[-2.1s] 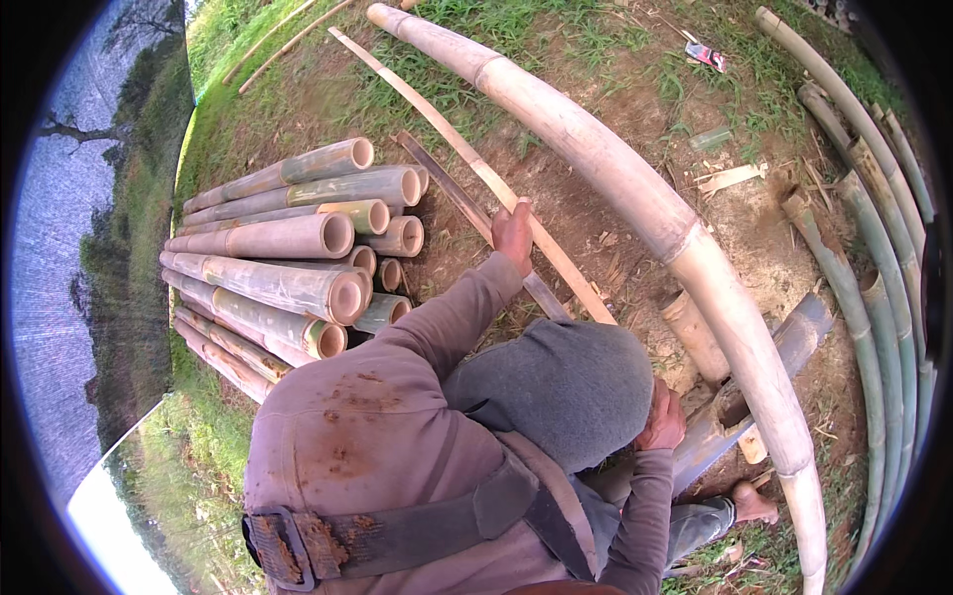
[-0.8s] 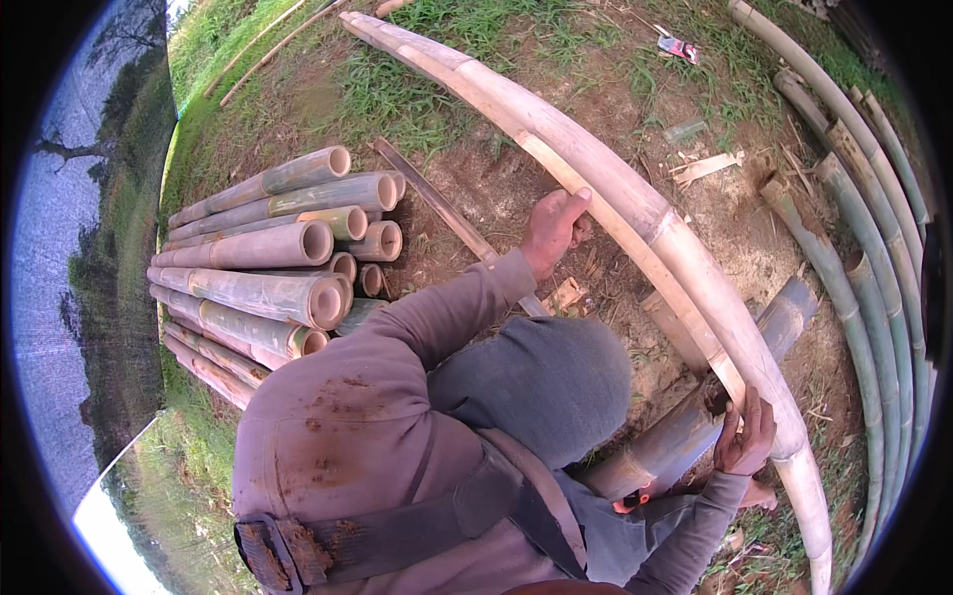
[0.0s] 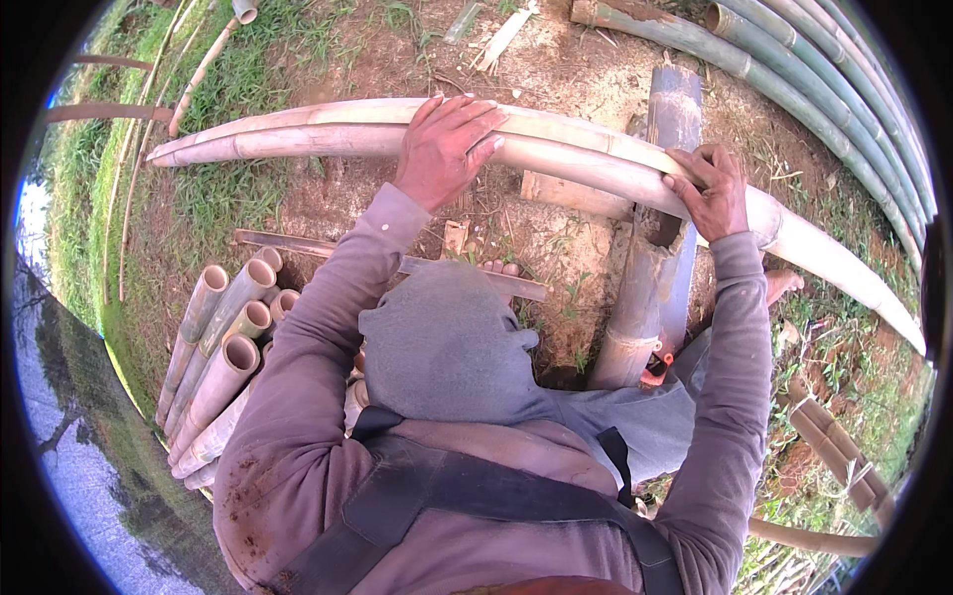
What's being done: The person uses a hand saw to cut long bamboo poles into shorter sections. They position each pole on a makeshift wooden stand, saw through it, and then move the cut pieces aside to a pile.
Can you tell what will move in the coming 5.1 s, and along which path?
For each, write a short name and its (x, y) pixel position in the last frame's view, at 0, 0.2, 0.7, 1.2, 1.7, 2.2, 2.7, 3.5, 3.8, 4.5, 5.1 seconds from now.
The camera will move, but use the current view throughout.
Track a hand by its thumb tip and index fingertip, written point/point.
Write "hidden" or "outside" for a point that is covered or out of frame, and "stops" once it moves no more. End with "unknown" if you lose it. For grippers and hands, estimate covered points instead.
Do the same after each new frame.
thin flat bamboo measuring strip: (399, 110) (470, 112) (532, 121) (528, 111) (539, 116) (531, 117) (541, 115) (547, 114) (548, 118) (553, 119) (370, 218)
hand saw with orange handle: (673, 320) (673, 320) (660, 291) (652, 284) (678, 271) (705, 393) (743, 438) (746, 350) (741, 354) (755, 290) (744, 278)
left hand: (494, 143)/(499, 113) (532, 145)/(541, 122) (510, 134)/(521, 116) (502, 122)/(510, 101) (514, 120)/(518, 101) (511, 124)/(515, 105) (510, 122)/(527, 103) (506, 118)/(538, 108) (507, 122)/(537, 111) (508, 121)/(531, 110) (467, 233)/(474, 209)
right hand: (669, 181)/(672, 152) (666, 178)/(672, 152) (634, 355)/(642, 328) (629, 342)/(625, 340) (651, 328)/(655, 317) (682, 433)/(699, 421) (714, 510)/(740, 488) (717, 408)/(745, 392) (716, 407)/(743, 394) (731, 353)/(753, 338) (726, 343)/(752, 329)

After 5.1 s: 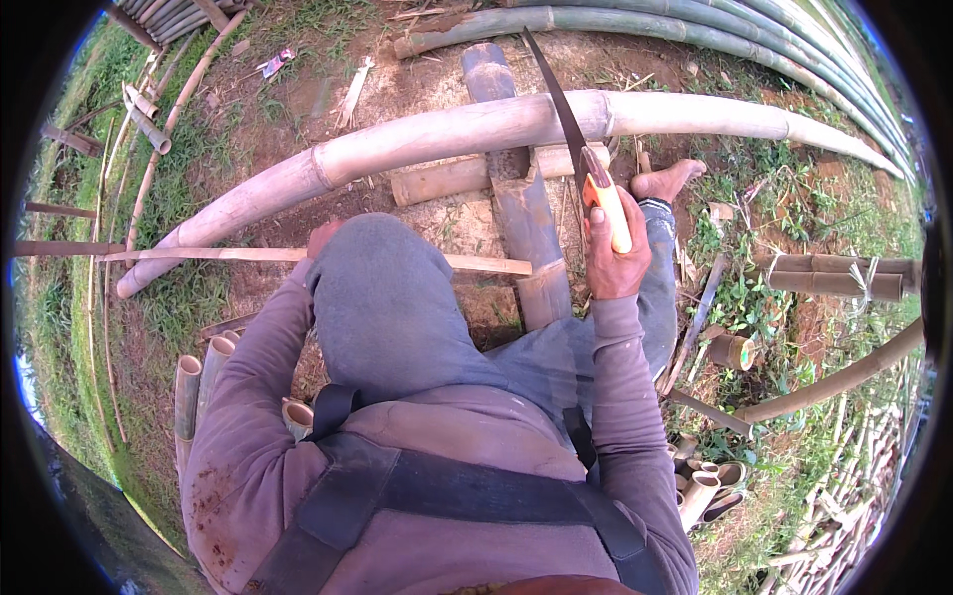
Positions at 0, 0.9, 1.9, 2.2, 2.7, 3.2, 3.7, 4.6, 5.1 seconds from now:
thin flat bamboo measuring strip: (283, 254) (227, 270) stops
hand saw with orange handle: (582, 152) (591, 174) (599, 237) (573, 108) (576, 127) (591, 184) (571, 127) (570, 118) (565, 94)
left hand: (367, 249)/(369, 230) (413, 172)/(406, 123) (407, 172)/(403, 120) (411, 165)/(407, 114) (412, 165)/(409, 112) (411, 164)/(407, 110) (422, 164)/(420, 111) (418, 159)/(417, 106) (415, 153)/(412, 102)
right hand: (596, 210)/(620, 188) (620, 238)/(631, 216) (615, 314)/(633, 285) (593, 149)/(604, 134) (596, 190)/(612, 173) (617, 254)/(629, 233) (590, 185)/(604, 175) (594, 160)/(602, 163) (584, 121)/(589, 128)

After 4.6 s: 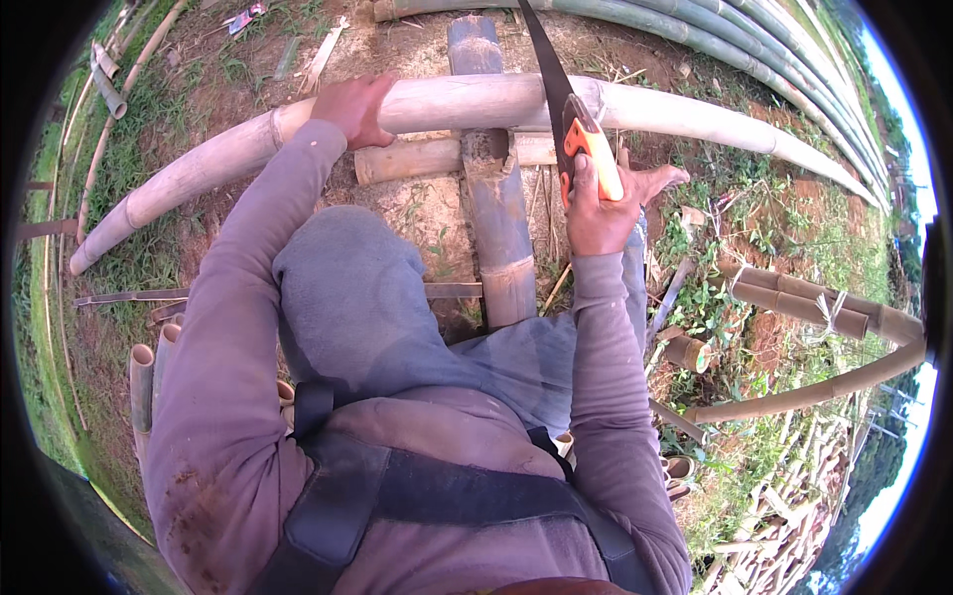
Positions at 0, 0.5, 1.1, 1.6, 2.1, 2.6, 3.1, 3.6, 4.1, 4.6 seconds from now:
hand saw with orange handle: (567, 113) (565, 86) (563, 84) (565, 92) (577, 169) (581, 236) (575, 216) (566, 135) (561, 96) (561, 84)
right hand: (587, 163)/(594, 167) (581, 118)/(584, 125) (580, 121)/(583, 127) (578, 135)/(582, 144) (587, 226)/(591, 230) (588, 323)/(593, 317) (581, 310)/(588, 313) (576, 204)/(580, 208) (572, 141)/(576, 147) (578, 107)/(579, 120)

